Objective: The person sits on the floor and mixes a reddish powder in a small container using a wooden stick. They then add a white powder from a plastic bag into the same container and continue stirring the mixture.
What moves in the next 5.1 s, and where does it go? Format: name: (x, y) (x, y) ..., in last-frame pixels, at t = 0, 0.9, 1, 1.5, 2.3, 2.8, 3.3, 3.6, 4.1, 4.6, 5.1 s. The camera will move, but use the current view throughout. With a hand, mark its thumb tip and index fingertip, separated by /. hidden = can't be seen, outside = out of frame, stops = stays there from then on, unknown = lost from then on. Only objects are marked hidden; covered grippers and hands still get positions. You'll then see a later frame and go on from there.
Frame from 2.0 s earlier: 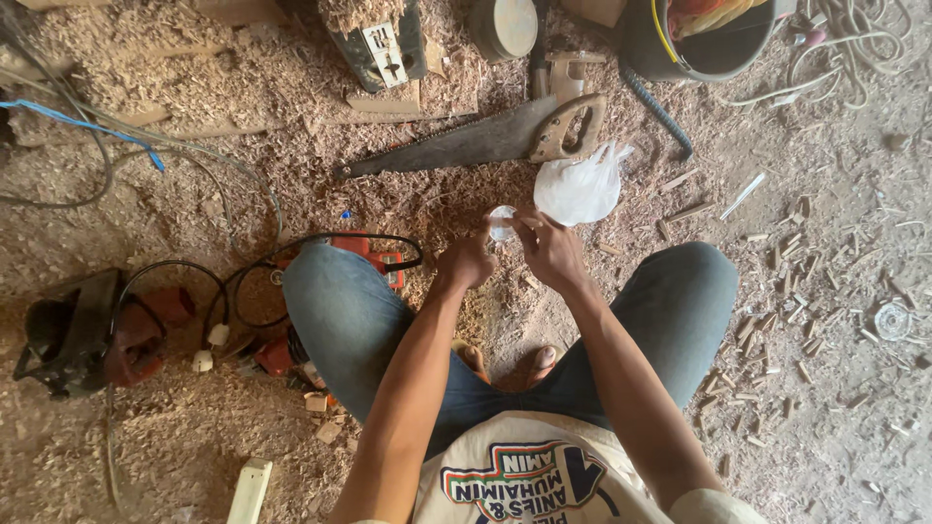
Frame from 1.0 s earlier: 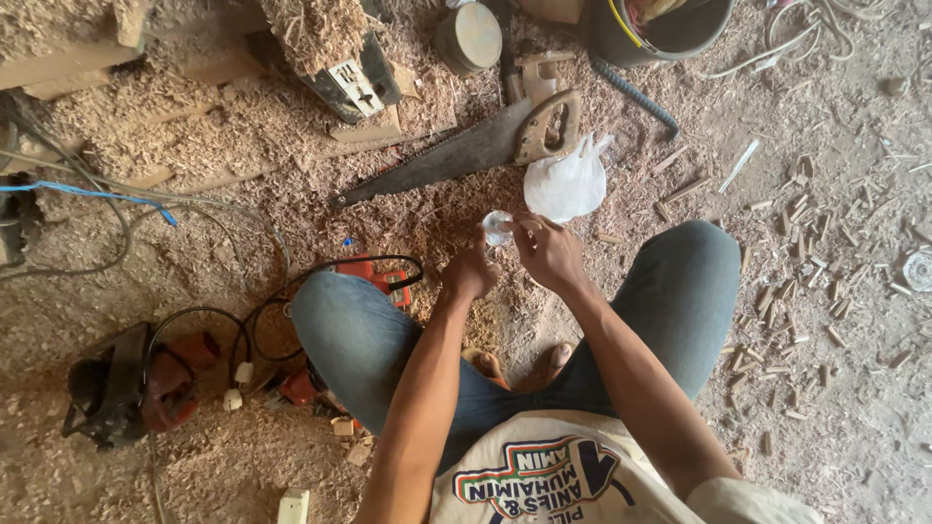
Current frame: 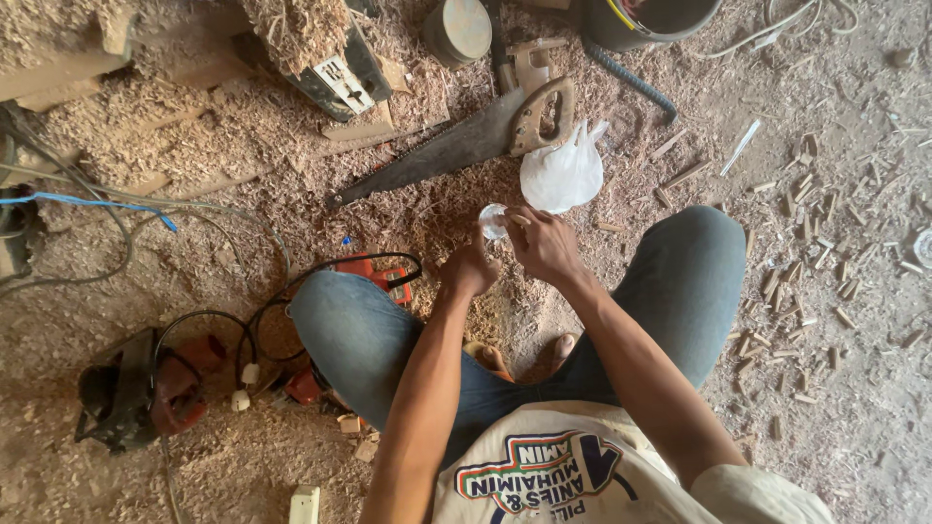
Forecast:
wooden stirring stick: (515, 218) (514, 228) (516, 228) (517, 220) (511, 227) (517, 222) (521, 220) (524, 223) (512, 228) (513, 232) (544, 215)
left hand: (490, 262)/(472, 222) (491, 265)/(473, 227) (490, 263)/(474, 226) (487, 263)/(474, 225) (493, 265)/(477, 230) (482, 265)/(478, 231) (490, 265)/(477, 228) (488, 265)/(478, 227) (476, 254)/(465, 207) (501, 244)/(483, 214) (510, 262)/(507, 213)
right hand: (508, 221)/(504, 220) (512, 223)/(506, 224) (513, 227)/(507, 226) (509, 222)/(508, 219) (511, 228)/(510, 231) (513, 224)/(505, 225) (517, 225)/(511, 224) (514, 227)/(509, 224) (509, 231)/(500, 228) (516, 233)/(510, 226) (541, 176)/(536, 222)

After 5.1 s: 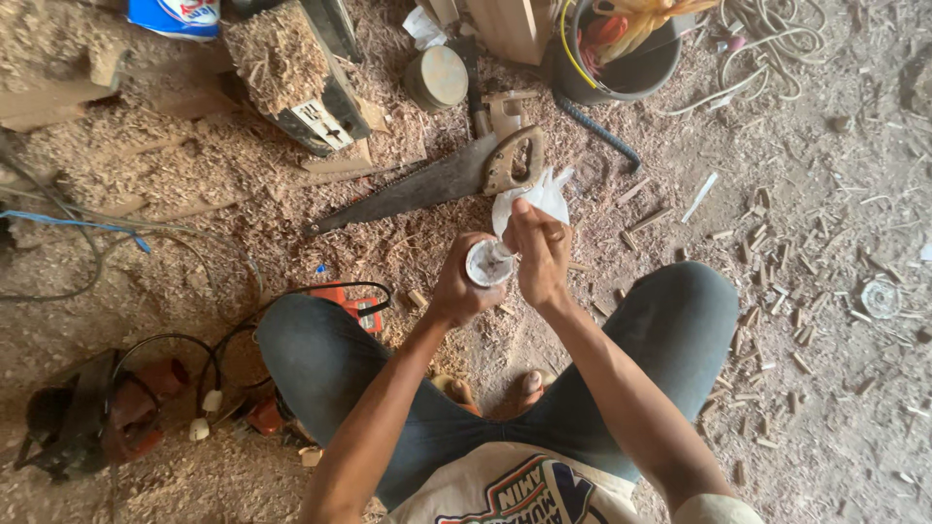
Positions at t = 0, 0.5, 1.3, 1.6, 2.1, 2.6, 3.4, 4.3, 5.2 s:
small clear plastic cup: (489, 263) (470, 304) (459, 294) (462, 294) (458, 282) (461, 291) (462, 288) (464, 296) (463, 299)
wooden stirring stick: (527, 243) (488, 267) (489, 267) (483, 278) (504, 266) (484, 269) (494, 267) (492, 270) (490, 307)
left hand: (496, 289)/(492, 241) (482, 333)/(485, 275) (477, 316)/(461, 264) (473, 319)/(464, 263) (475, 293)/(449, 256) (476, 309)/(459, 259) (482, 304)/(460, 261) (483, 322)/(468, 260) (479, 335)/(477, 268)
right hand: (523, 206)/(520, 249) (475, 244)/(503, 276) (486, 232)/(478, 270) (472, 246)/(485, 289) (514, 227)/(505, 269) (462, 253)/(482, 286) (498, 224)/(487, 263) (467, 264)/(488, 292) (488, 293)/(485, 315)

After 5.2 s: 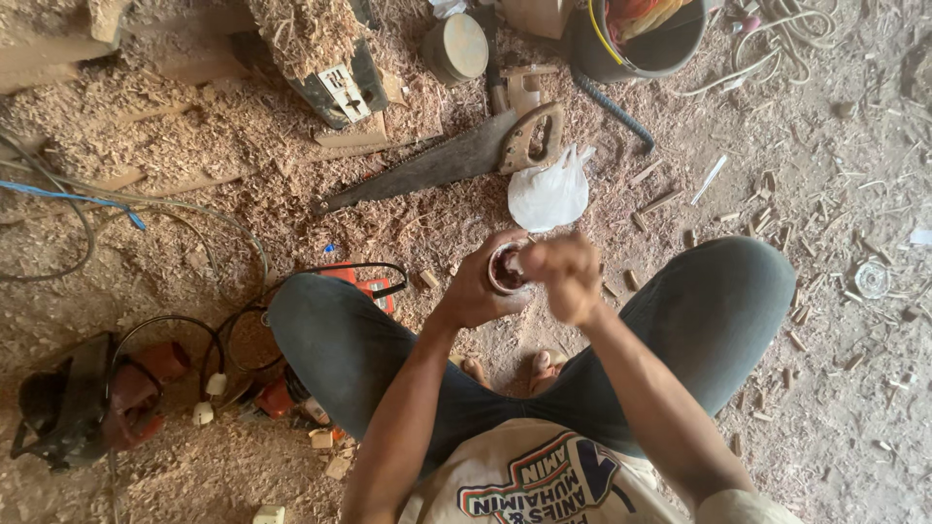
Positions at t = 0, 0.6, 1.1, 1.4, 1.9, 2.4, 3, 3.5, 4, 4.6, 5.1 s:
small clear plastic cup: (510, 268) (510, 268) (511, 264) (505, 255) (508, 258) (513, 262) (516, 262) (513, 257) (522, 233) (489, 244) (489, 250)
wooden stirring stick: (548, 274) (552, 363) (577, 282) (561, 313) (577, 280) (558, 299) (609, 294) (551, 214) (544, 202) (487, 242) (477, 268)
left hand: (526, 304)/(524, 236) (522, 296)/(516, 233) (534, 288)/(511, 231) (528, 277)/(505, 226) (535, 276)/(511, 228) (538, 287)/(519, 232) (540, 285)/(525, 240) (540, 272)/(526, 229) (517, 286)/(478, 216) (470, 290)/(452, 264) (484, 292)/(453, 270)
right hand: (546, 259)/(542, 282) (530, 360)/(550, 376) (608, 272)/(599, 297) (589, 320)/(583, 342) (610, 282)/(607, 300) (566, 286)/(558, 323) (632, 280)/(625, 326) (503, 231)/(522, 205) (501, 246)/(524, 248) (478, 256)/(494, 225) (542, 207)/(555, 196)

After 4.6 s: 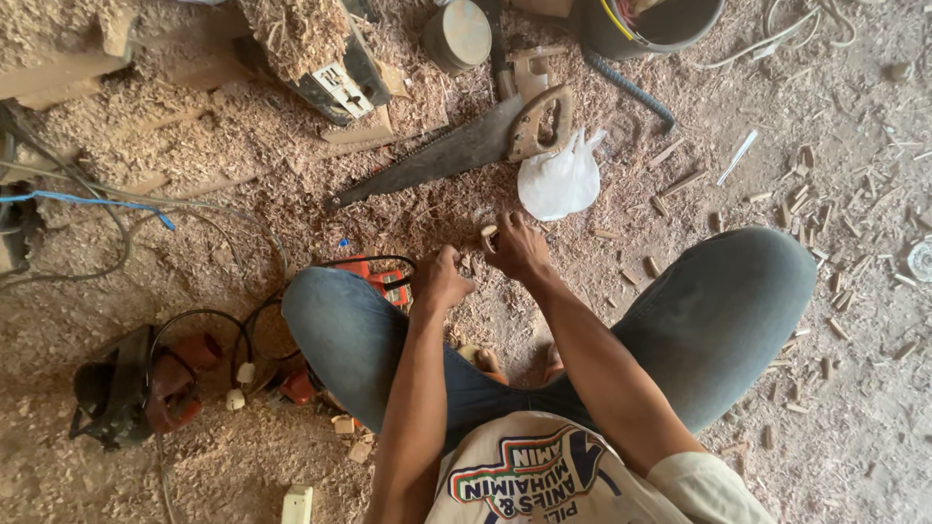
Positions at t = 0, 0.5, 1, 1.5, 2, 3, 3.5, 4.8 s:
wooden stirring stick: (489, 237) (476, 264) stops
white plastic bag of powder: (559, 180) (559, 180) (546, 198) (558, 240) (555, 299) (545, 291) stops
left hand: (474, 286)/(455, 260) (489, 287)/(459, 265) (518, 366)/(495, 350) (550, 312)/(546, 313) (533, 264)/(574, 262) (518, 275)/(556, 279) (529, 278)/(561, 281) (531, 281)/(560, 284)
right hand: (484, 250)/(499, 219) (547, 200)/(561, 188) (561, 172)/(580, 175) (592, 221)/(590, 209) (554, 224)/(559, 221) (522, 203)/(522, 207) (510, 213)/(518, 213) (500, 209)/(507, 210)

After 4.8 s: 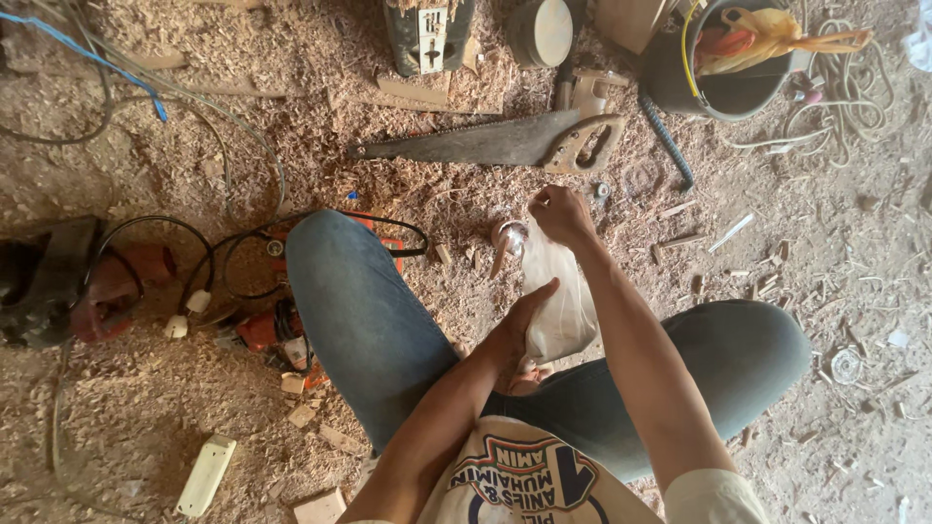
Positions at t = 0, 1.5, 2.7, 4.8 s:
white plastic bag of powder: (556, 295) (631, 239) (708, 135) (708, 135)
left hand: (555, 280)/(576, 291) (571, 295)/(554, 274) (478, 275)/(470, 269) unknown
right hand: (531, 204)/(536, 207) (667, 205)/(666, 208) (513, 240)/(505, 215) (507, 206)/(504, 216)

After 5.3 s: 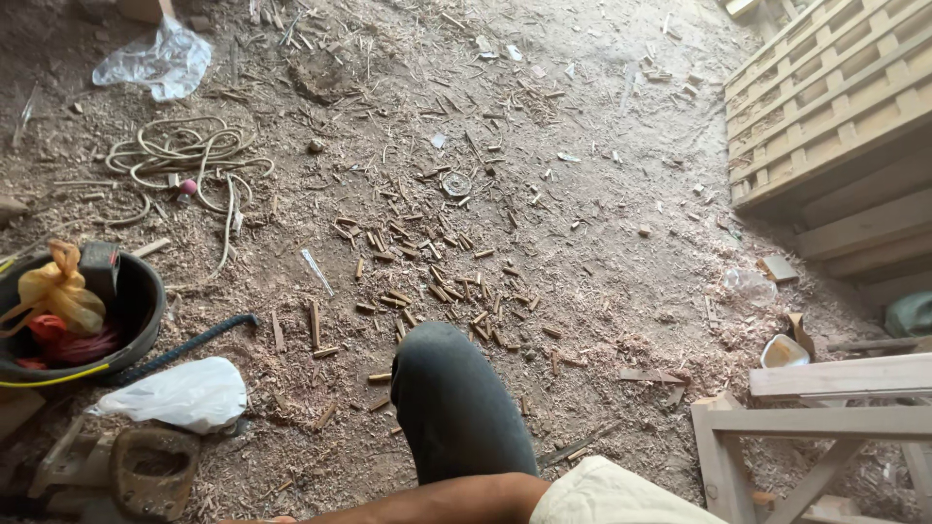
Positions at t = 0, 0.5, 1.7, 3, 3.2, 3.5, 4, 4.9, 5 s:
small clear plastic cup: hidden hidden outside (323, 460) stops
wooden stirring stick: hidden hidden (244, 523) (350, 431) (328, 435) (345, 430) (327, 445) (333, 434) (331, 431)
right hand: outside outside outside (284, 494)/(324, 501) (263, 485)/(309, 491) (268, 485)/(319, 489) (256, 491)/(307, 493) (248, 518)/(306, 504) (247, 506)/(303, 506)

